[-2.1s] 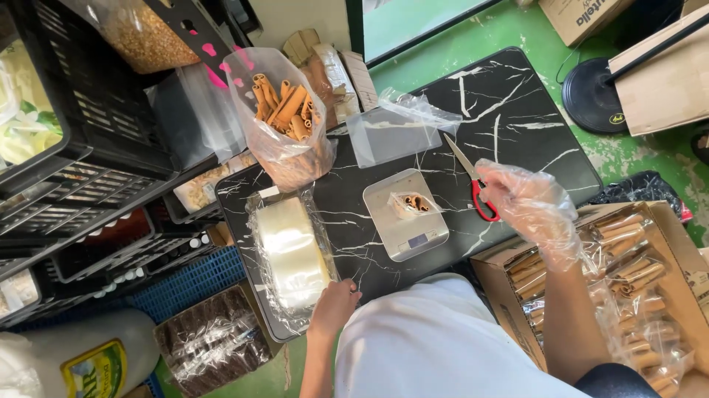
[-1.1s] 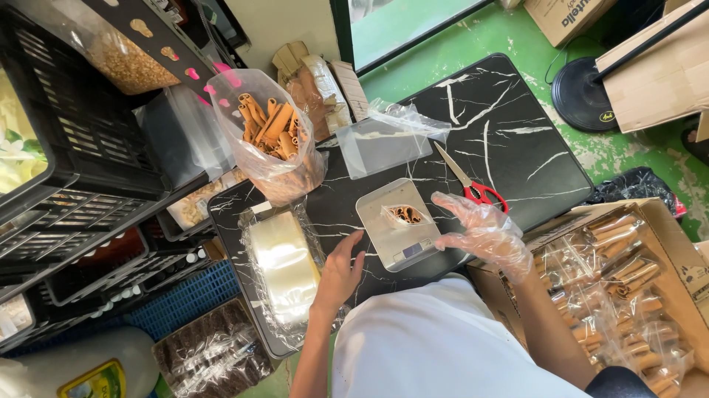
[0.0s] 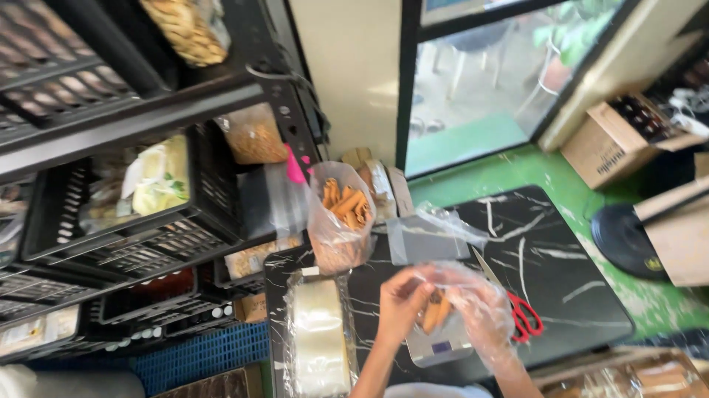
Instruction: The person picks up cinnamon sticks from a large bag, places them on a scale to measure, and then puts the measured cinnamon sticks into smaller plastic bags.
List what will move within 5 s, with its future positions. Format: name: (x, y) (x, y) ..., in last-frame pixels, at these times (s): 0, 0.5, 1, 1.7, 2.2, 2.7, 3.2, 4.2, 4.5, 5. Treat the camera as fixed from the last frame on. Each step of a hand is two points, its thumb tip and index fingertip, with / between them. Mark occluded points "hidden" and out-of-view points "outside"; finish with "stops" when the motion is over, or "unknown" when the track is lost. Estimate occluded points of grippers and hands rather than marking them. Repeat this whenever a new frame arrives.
small filled bag of cinnamon sticks: (436, 308) (436, 317) (430, 301) (412, 307) (437, 301) (461, 308) (463, 343) outside outside outside
left hand: (432, 284)/(434, 272) (426, 278)/(432, 283) (426, 288)/(431, 289) (406, 288)/(412, 293) (421, 273)/(426, 279) (442, 294)/(442, 291) (472, 333)/(466, 328) outside outside outside
right hand: (452, 292)/(437, 278) (446, 283)/(434, 284) (448, 308)/(442, 298) (416, 292)/(409, 290) (470, 298)/(456, 295) (474, 281)/(467, 290) (468, 340)/(466, 328) outside outside outside

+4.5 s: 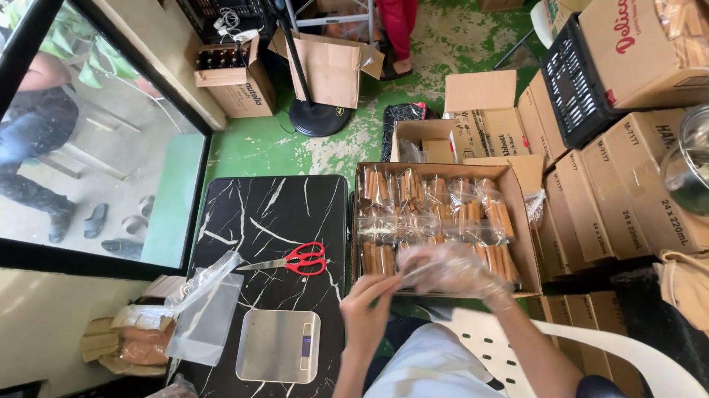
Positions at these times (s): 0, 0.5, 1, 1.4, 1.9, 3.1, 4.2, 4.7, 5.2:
small filled bag of cinnamon sticks: (412, 276) (434, 257) hidden hidden hidden hidden hidden hidden hidden
left hand: (394, 285)/(397, 277) (412, 267)/(417, 262) outside outside outside outside outside outside/(266, 393) (252, 397)/outside
right hand: (413, 293)/(394, 272) (422, 209)/(431, 186) (424, 158)/(423, 174) (273, 262)/(264, 263) outside outside outside (266, 395)/(261, 397) (269, 371)/(268, 379)

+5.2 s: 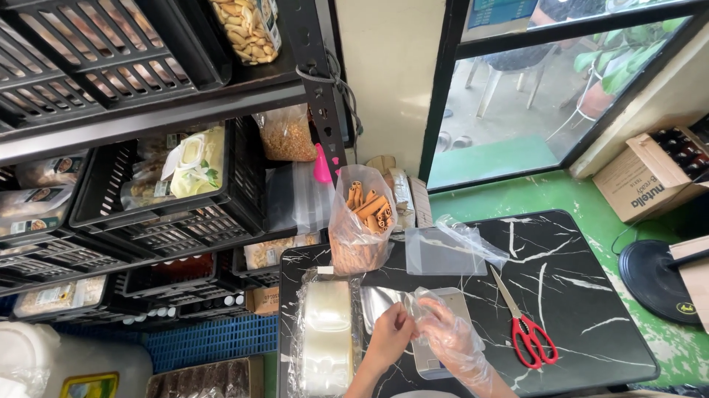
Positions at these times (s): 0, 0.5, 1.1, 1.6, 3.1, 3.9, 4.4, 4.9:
small clear plastic bag: (388, 304) (389, 290) (410, 271) (391, 299) (545, 341) (548, 366) (435, 324) (382, 317)
left hand: (410, 320)/(399, 327) (423, 316)/(419, 318) (408, 292)/(398, 279) (367, 282)/(364, 283) (501, 316)/(497, 312) (528, 382)/(561, 329) (467, 365)/(472, 313) (404, 327)/(372, 299)
right hand: (425, 326)/(420, 327) (433, 328)/(425, 318) (453, 336)/(440, 294) (441, 328)/(421, 313) (583, 393)/(584, 370) (564, 390)/(560, 366) (464, 337)/(455, 333) (381, 214)/(372, 208)

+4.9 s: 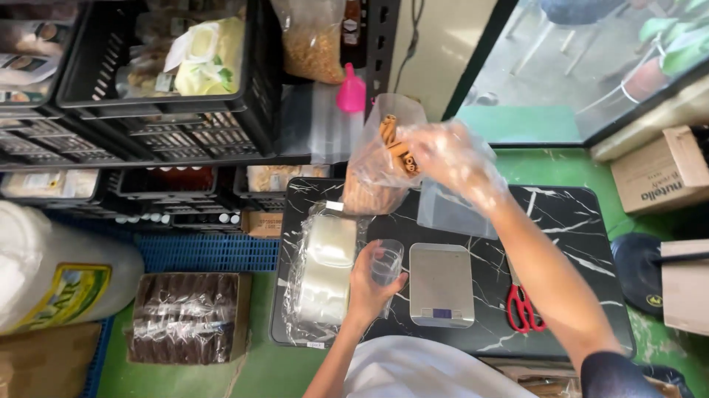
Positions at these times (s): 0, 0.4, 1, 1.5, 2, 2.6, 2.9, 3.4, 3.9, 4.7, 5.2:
small clear plastic bag: (385, 263) (364, 269) (362, 269) (363, 268) (371, 226) (373, 212) (371, 212) (377, 220) (376, 216) (391, 229) (401, 227)
bunch of cinnamon sticks: hidden hidden hidden (419, 156) (428, 145) (414, 202) (410, 203) (401, 212) (387, 204) (393, 223) (405, 224)
left hand: (407, 276)/(378, 243) (386, 274)/(355, 244) (384, 278)/(355, 246) (385, 276)/(358, 242) (390, 248)/(362, 196) (393, 236)/(373, 180) (392, 240)/(372, 183) (397, 245)/(383, 194) (397, 239)/(370, 190) (406, 250)/(389, 193) (404, 232)/(400, 182)
right hand: (413, 158)/(405, 149) (402, 180)/(388, 147) (394, 159)/(398, 147) (408, 158)/(413, 149) (420, 177)/(415, 142) (427, 224)/(406, 176) (433, 223)/(402, 181) (432, 217)/(415, 202) (404, 218)/(375, 170) (410, 205)/(399, 186) (379, 241)/(387, 212)

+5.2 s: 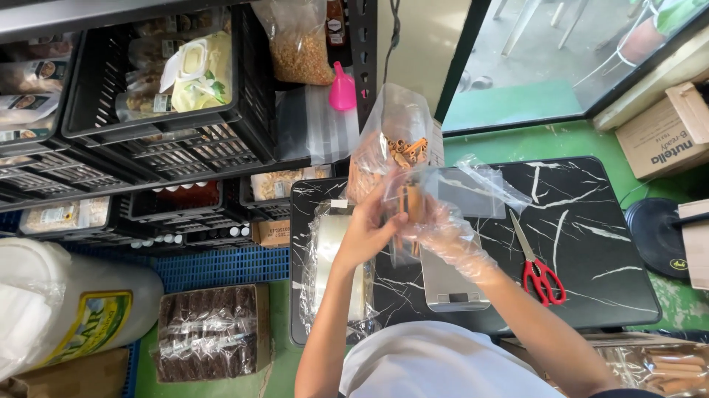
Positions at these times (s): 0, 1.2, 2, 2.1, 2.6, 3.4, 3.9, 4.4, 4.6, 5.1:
small clear plastic bag: (408, 213) (395, 230) (447, 292) (444, 292) (440, 288) (432, 272) (422, 251) (421, 246) (417, 246) (413, 222)
bunch of cinnamon sticks: (411, 210) (396, 232) (445, 305) (443, 305) (438, 299) (428, 277) (417, 251) (417, 246) (407, 245) (403, 219)
left hand: (411, 218)/(402, 169) (395, 255)/(377, 214) (448, 307)/(449, 272) (452, 330)/(453, 283) (452, 314)/(442, 290) (443, 305)/(434, 240) (444, 266)/(427, 218) (438, 265)/(430, 214) (402, 212)/(406, 190) (399, 222)/(366, 198)
right hand: (387, 229)/(392, 201) (414, 241)/(405, 209) (463, 248)/(454, 247) (466, 250)/(453, 249) (476, 236)/(452, 254) (459, 258)/(460, 256) (447, 249)/(439, 250) (444, 242)/(452, 262) (446, 236)/(438, 249) (446, 261)/(429, 249)

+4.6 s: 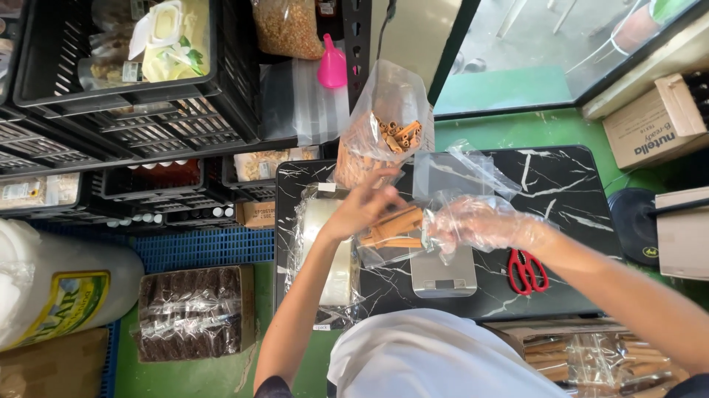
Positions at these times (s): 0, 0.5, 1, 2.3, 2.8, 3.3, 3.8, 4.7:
small clear plastic bag: (404, 230) (401, 205) (404, 205) (409, 189) (408, 189) (424, 206) (448, 239) (463, 239)
bunch of cinnamon sticks: (394, 229) (391, 203) (396, 203) (399, 181) (400, 182) (414, 205) (448, 242) (463, 239)
left hand: (391, 195)/(395, 172) (387, 205)/(354, 180) (396, 202)/(365, 180) (411, 193)/(406, 183) (410, 200)/(408, 198) (400, 201)/(415, 199) (406, 258)/(397, 242) (398, 260)/(399, 252)
right hand: (435, 221)/(426, 233) (433, 246)/(417, 233) (434, 242)/(442, 222) (419, 223)/(424, 211) (439, 221)/(429, 218) (481, 193)/(469, 188) (465, 200)/(448, 203) (488, 227)/(478, 226)

